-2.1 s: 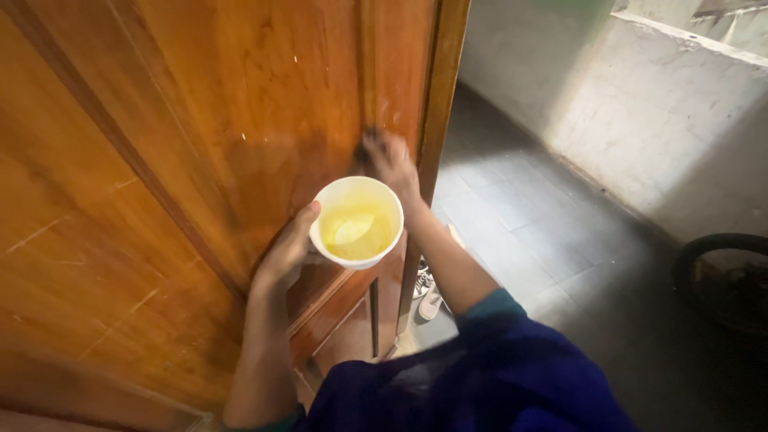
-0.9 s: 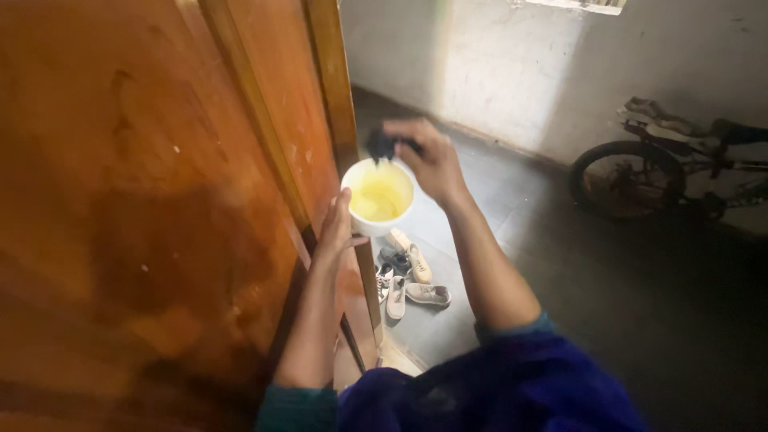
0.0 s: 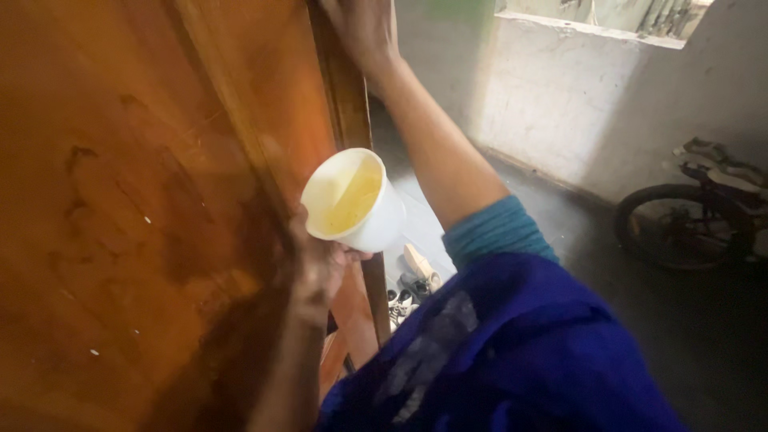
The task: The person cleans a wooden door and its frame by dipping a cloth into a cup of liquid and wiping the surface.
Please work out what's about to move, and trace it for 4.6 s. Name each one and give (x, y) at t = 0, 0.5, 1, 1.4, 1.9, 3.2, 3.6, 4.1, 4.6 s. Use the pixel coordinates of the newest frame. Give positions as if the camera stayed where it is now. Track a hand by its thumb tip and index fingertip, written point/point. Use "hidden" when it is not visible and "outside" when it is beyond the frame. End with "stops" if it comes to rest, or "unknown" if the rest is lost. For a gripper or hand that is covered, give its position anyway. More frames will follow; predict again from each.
white plastic cup: (352, 200) (346, 241) (344, 282) (341, 283) (344, 276) (330, 177) (346, 227) (349, 318) (382, 352)
small dark cloth: (363, 185) (351, 185) (340, 137) (344, 147) (347, 157) hidden hidden hidden (357, 210)
left hand: (296, 209)/(345, 195) (296, 243)/(337, 237) (304, 285)/(337, 276) (301, 286)/(339, 272) (299, 285)/(332, 269) (267, 178)/(329, 167) (297, 234)/(341, 226) (315, 329)/(337, 313) (359, 366)/(355, 355)
right hand: (330, 12)/(332, 1) (348, 194)/(349, 187) (340, 145)/(344, 134) (361, 240)/(364, 241) (347, 163)/(359, 164) unknown

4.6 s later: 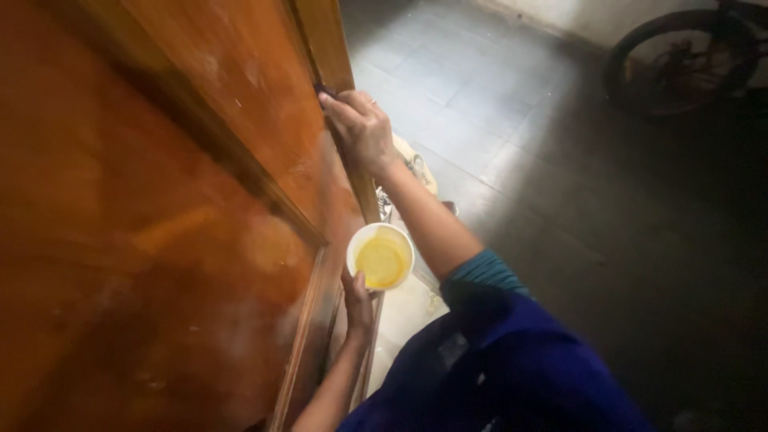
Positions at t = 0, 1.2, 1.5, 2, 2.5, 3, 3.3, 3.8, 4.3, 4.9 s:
white plastic cup: (380, 257) (391, 264) (405, 285) (401, 284) (400, 281) (394, 300) (390, 301) (392, 305) (391, 310) (391, 312)
small dark cloth: (322, 90) (404, 268) (410, 291) (386, 225) (339, 171) (370, 243) (376, 257) (379, 258) (386, 265) (380, 269)
left hand: (359, 276)/(351, 264) (397, 286)/(368, 260) (410, 308)/(381, 285) (389, 298)/(372, 290) (393, 292)/(379, 288) (390, 307)/(380, 307) (388, 307)/(378, 307) (389, 310)/(376, 308) (391, 314)/(378, 311) (397, 308)/(388, 307)
right hand: (328, 113)/(323, 98) (415, 276)/(412, 266) (404, 303)/(404, 294) (395, 232)/(395, 226) (350, 187)/(346, 177) (375, 251)/(371, 245) (378, 261)/(375, 258) (384, 259)/(380, 254) (388, 269)/(389, 265) (378, 259)/(379, 258)

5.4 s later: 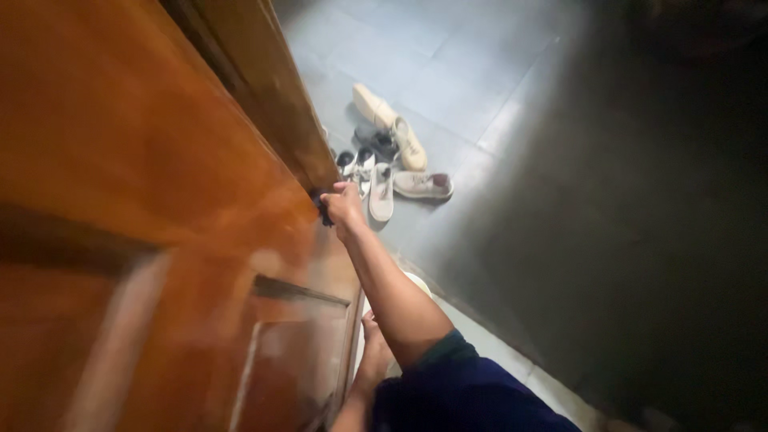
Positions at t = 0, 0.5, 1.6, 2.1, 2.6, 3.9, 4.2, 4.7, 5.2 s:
white plastic cup: (410, 288) (372, 233) (345, 50) (332, 1) (303, 54) outside (154, 389) hidden hidden
small dark cloth: (323, 206) outside hidden hidden hidden hidden hidden hidden hidden
left hand: (397, 304)/(397, 301) (380, 234)/(373, 234) (297, 63)/(292, 75) (255, 9)/(274, 38) (266, 55)/(292, 89) outside outside/(198, 369) unknown
right hand: (325, 196)/(337, 185) outside unknown

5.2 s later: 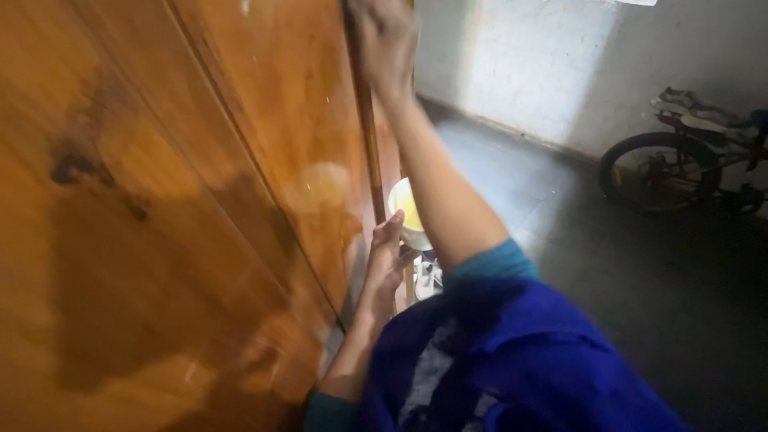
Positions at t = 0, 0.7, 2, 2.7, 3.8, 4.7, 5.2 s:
white plastic cup: (409, 212) (404, 349) outside outside outside outside outside
small dark cloth: (354, 17) (335, 122) (200, 259) outside hidden outside outside
left hand: (398, 216)/(408, 225) (396, 332)/(404, 331) outside outside outside outside outside
right hand: (364, 14)/(364, 9) (342, 137)/(345, 110) (231, 272)/(223, 252) outside unknown

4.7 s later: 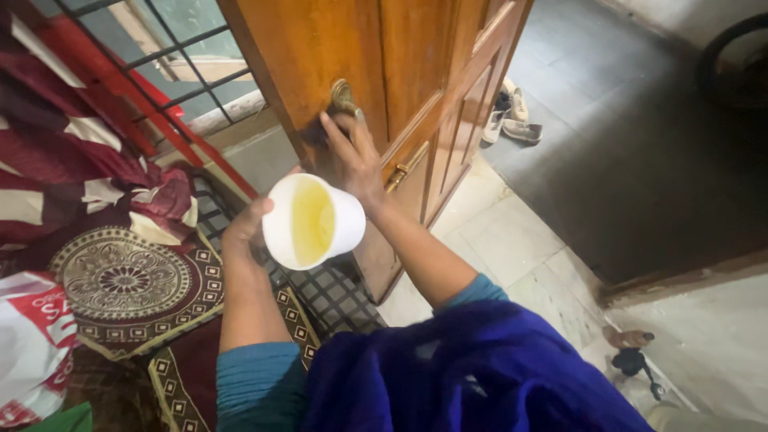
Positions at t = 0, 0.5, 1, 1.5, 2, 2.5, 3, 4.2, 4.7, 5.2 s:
white plastic cup: (312, 222) (333, 240) (327, 241) (330, 239) (332, 241) (338, 235) (333, 233) (349, 261) (371, 231) (408, 187)
small dark cloth: (317, 130) (396, 138) (376, 165) (382, 144) (391, 63) (318, 109) (375, 101) (380, 175) (384, 161) (400, 140)
left hand: (268, 202)/(295, 175) (305, 217)/(298, 174) (296, 214)/(296, 176) (296, 217)/(297, 179) (301, 217)/(300, 178) (307, 213)/(306, 177) (300, 212)/(301, 176) (324, 243)/(323, 218) (346, 211)/(357, 210) (394, 195)/(371, 172)
right hand: (321, 161)/(328, 127) (393, 140)/(398, 125) (371, 156)/(373, 146) (385, 137)/(387, 132) (383, 75)/(393, 57) (333, 115)/(321, 98) (383, 106)/(374, 83) (389, 177)/(385, 165) (388, 166)/(384, 151) (411, 142)/(406, 133)

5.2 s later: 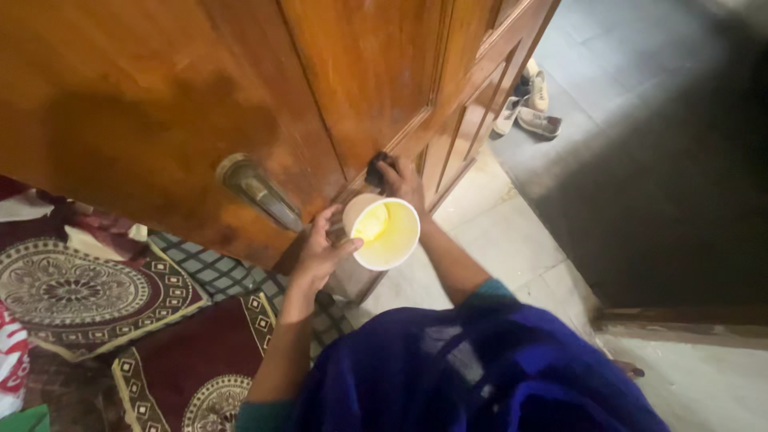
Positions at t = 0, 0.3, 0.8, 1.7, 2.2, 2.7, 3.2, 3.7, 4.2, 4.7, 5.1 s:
white plastic cup: (380, 230) (381, 236) (351, 262) (387, 210) (380, 206) (391, 188) (396, 184) (372, 222) (340, 191) (336, 189) (331, 187)
small dark cloth: (378, 169) (407, 156) (412, 148) (446, 69) (444, 72) (451, 33) (420, 78) (418, 3) outside outside outside
left hand: (361, 242)/(340, 206) (355, 240)/(340, 205) (319, 254)/(326, 229) (358, 200)/(365, 195) (348, 190)/(365, 193) (358, 171)/(373, 176) (359, 160)/(376, 168) (325, 189)/(350, 195) (277, 145)/(312, 146) (272, 140)/(312, 143) (260, 142)/(321, 144)
right hand: (391, 172)/(386, 161) (416, 153)/(409, 146) (414, 152)/(410, 137) (449, 84)/(453, 67) (443, 88)/(449, 69) (451, 53)/(458, 22) (422, 83)/(427, 65) (418, 24)/outside outside outside outside

